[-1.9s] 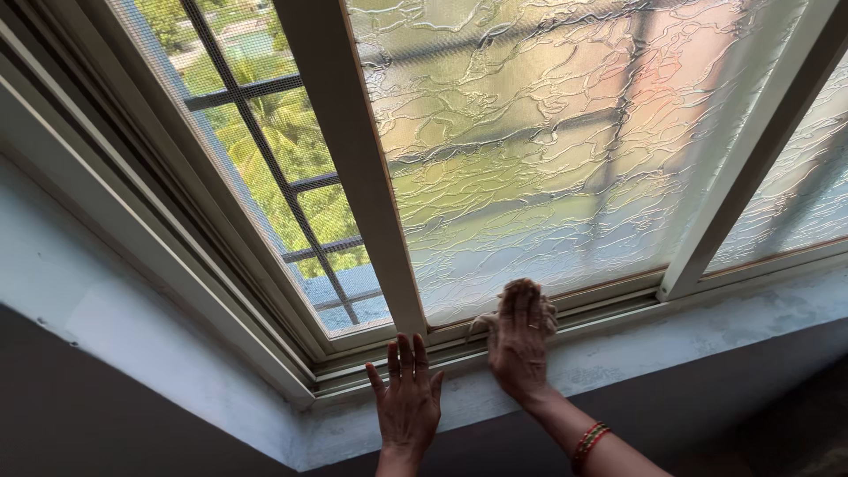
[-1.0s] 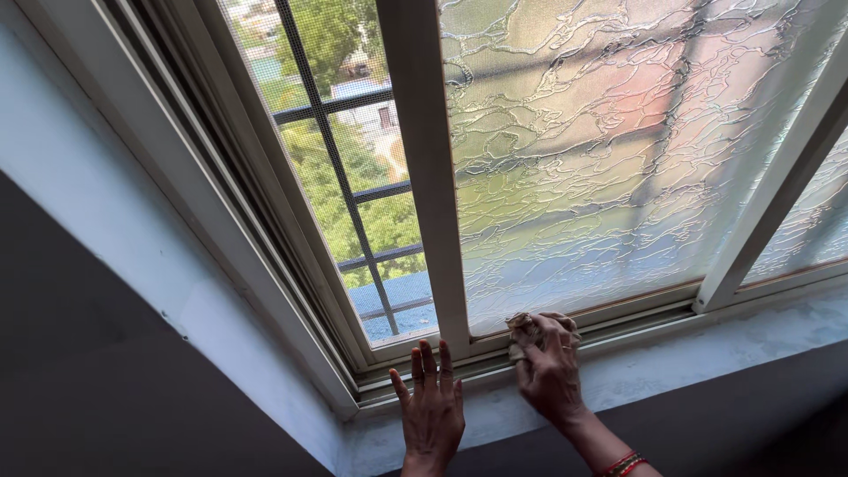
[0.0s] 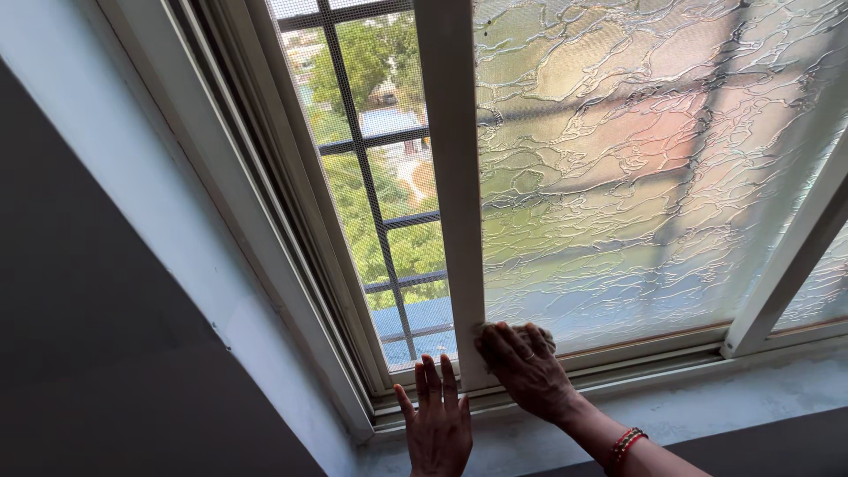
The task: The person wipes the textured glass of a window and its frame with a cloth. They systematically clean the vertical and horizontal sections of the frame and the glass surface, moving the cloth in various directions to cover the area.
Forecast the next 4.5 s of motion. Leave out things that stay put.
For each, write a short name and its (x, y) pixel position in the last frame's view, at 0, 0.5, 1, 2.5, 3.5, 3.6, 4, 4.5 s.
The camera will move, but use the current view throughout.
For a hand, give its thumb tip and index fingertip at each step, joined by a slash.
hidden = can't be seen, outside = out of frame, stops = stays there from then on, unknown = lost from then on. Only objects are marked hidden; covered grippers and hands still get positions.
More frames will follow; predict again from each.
crumpled beige cloth: (517, 339) (466, 224) (479, 350) (462, 176) (488, 210) (465, 80) (399, 0) (483, 280)
left hand: (465, 396)/(441, 358) (465, 396)/(439, 357) (432, 380)/(404, 343) (452, 328)/(437, 284) (434, 215)/(410, 158) (452, 243)/(433, 190) (440, 293)/(417, 250) (414, 6)/outside
right hand: (493, 366)/(480, 338) (475, 271)/(458, 238) (461, 380)/(437, 355) (467, 209)/(446, 187) (496, 249)/(463, 224) (489, 144)/(455, 86) (381, 98)/outside (472, 327)/(451, 295)

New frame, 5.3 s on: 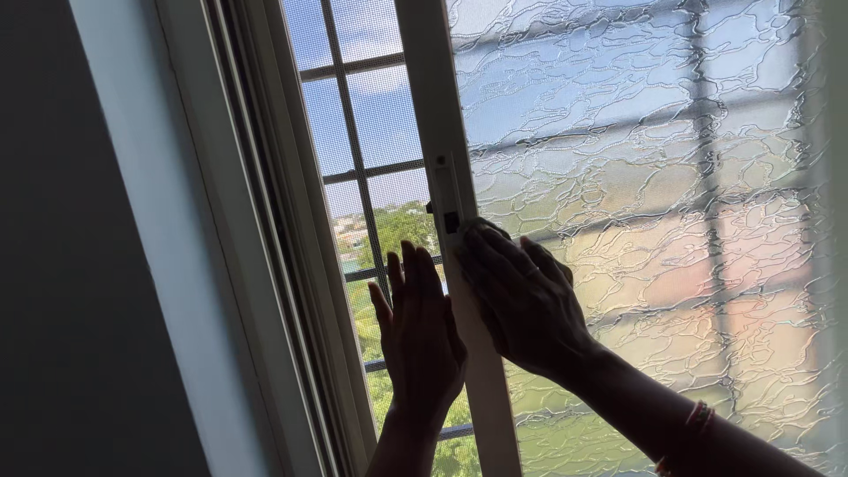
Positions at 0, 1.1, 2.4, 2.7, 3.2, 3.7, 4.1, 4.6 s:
crumpled beige cloth: (477, 236) (455, 81) (472, 68) (548, 189) outside (512, 19) outside outside
left hand: (447, 295)/(426, 249) (483, 266)/(458, 219) (482, 157)/(446, 102) (493, 41)/outside (505, 45)/outside (465, 53)/outside (487, 46)/outside (547, 32)/outside
right hand: (475, 291)/(465, 246) (448, 135)/(435, 84) (468, 114)/(452, 83) (532, 225)/(500, 205) (518, 34)/(505, 9) (504, 51)/(493, 30) outside outside

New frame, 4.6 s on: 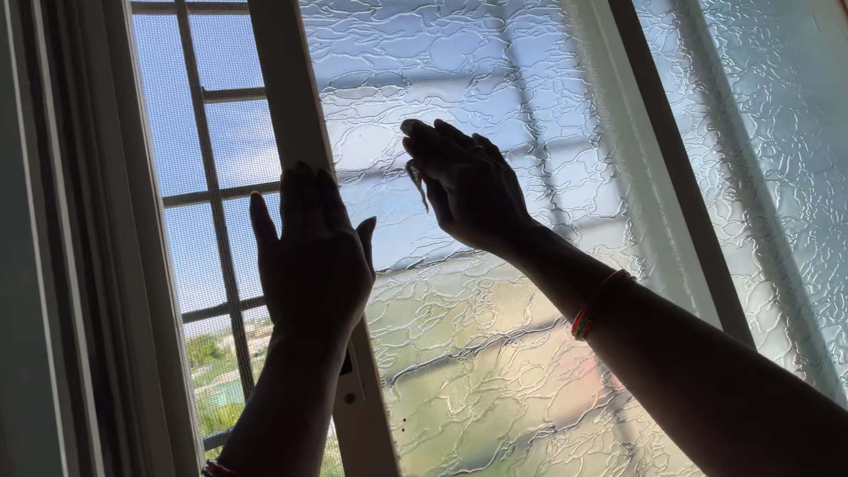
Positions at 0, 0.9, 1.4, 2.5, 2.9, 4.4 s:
crumpled beige cloth: (424, 143) (517, 116) (555, 180) (590, 333) (511, 158) (533, 331)
left hand: (371, 217)/(316, 169) (466, 193)/(446, 141) (476, 204)/(445, 160) (550, 338)/(515, 289) (550, 337)/(515, 288) outside
right hand: (421, 174)/(406, 144) (523, 150)/(498, 122) (541, 236)/(544, 189) (568, 390)/(575, 331) (523, 186)/(496, 151) (533, 366)/(521, 319)

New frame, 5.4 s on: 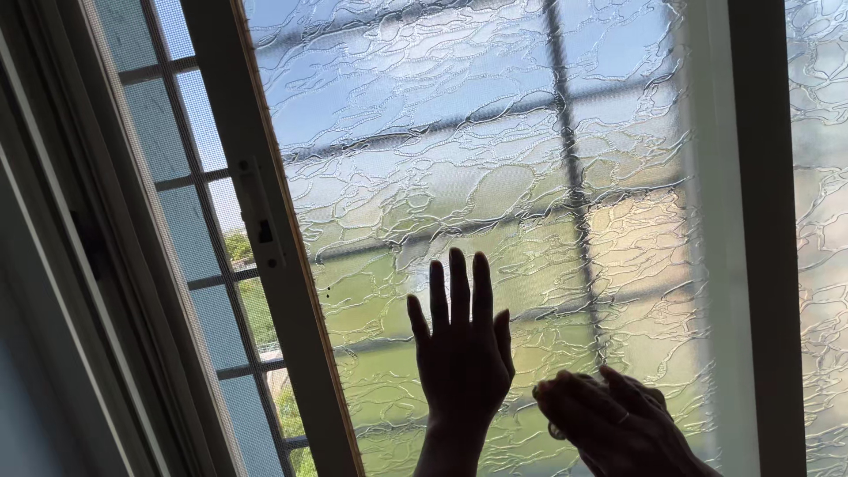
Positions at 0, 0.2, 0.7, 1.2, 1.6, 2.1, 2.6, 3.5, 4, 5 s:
crumpled beige cloth: (563, 403) (552, 247) (410, 222) (485, 433) (497, 240) (391, 232) outside (402, 412) outside (571, 406)
left hand: (506, 310)/(477, 255) (518, 393)/(488, 346) (420, 357)/(347, 318) (414, 298)/(364, 250) (490, 445)/(447, 399) (381, 401)/(332, 359) (399, 335)/(360, 284) outside (440, 476)/(404, 425) (440, 465)/(410, 420)
right hand: (563, 425)/(543, 394) (560, 278)/(538, 238) (397, 268)/(366, 227) outside/(423, 452) (506, 261)/(481, 220) (341, 278)/(329, 222) outside (395, 451)/(373, 409) outside (577, 431)/(554, 400)

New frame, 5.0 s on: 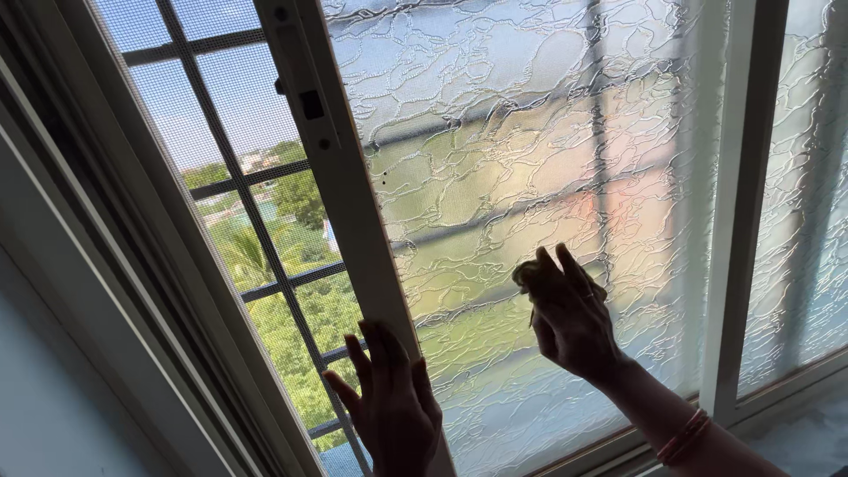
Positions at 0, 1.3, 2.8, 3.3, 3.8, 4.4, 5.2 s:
crumpled beige cloth: (538, 277) (560, 209) (592, 137) (690, 100) (682, 220) (665, 339) (592, 278)
left hand: (420, 359)/(383, 325) (470, 250)/(434, 207) (477, 250)/(450, 205) (526, 249)/(519, 201) (567, 298)/(557, 259) (587, 356)/(599, 318) (558, 391)/(558, 351)
right hand: (543, 299)/(524, 274) (553, 245)/(550, 203) (569, 193)/(579, 139) (667, 153)/(678, 94) (633, 260)/(682, 213) (622, 347)/(669, 318) (581, 304)/(577, 275)

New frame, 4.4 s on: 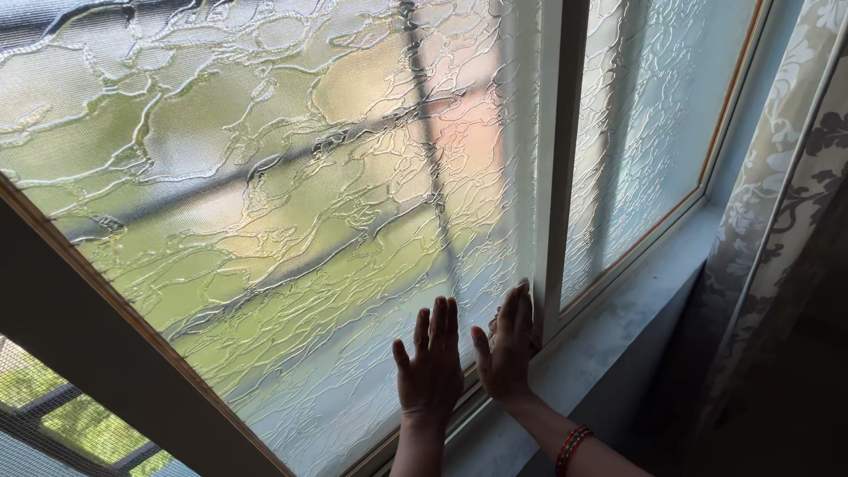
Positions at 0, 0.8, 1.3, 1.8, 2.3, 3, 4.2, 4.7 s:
crumpled beige cloth: (511, 313) (428, 266) (429, 367) (272, 229) (366, 413) (198, 296) (234, 389) (232, 401)
left hand: (440, 343)/(447, 301) (416, 385)/(410, 343) (380, 432)/(354, 398) (217, 387)/(146, 359) (321, 471)/(286, 444) (166, 455)/(58, 448) outside outside
right hand: (472, 329)/(514, 288) (421, 297)/(410, 267) (423, 398)/(389, 398) (271, 309)/(227, 251) (346, 476)/(314, 446) (237, 331)/(166, 314) (224, 417)/(169, 422) outside/(89, 441)

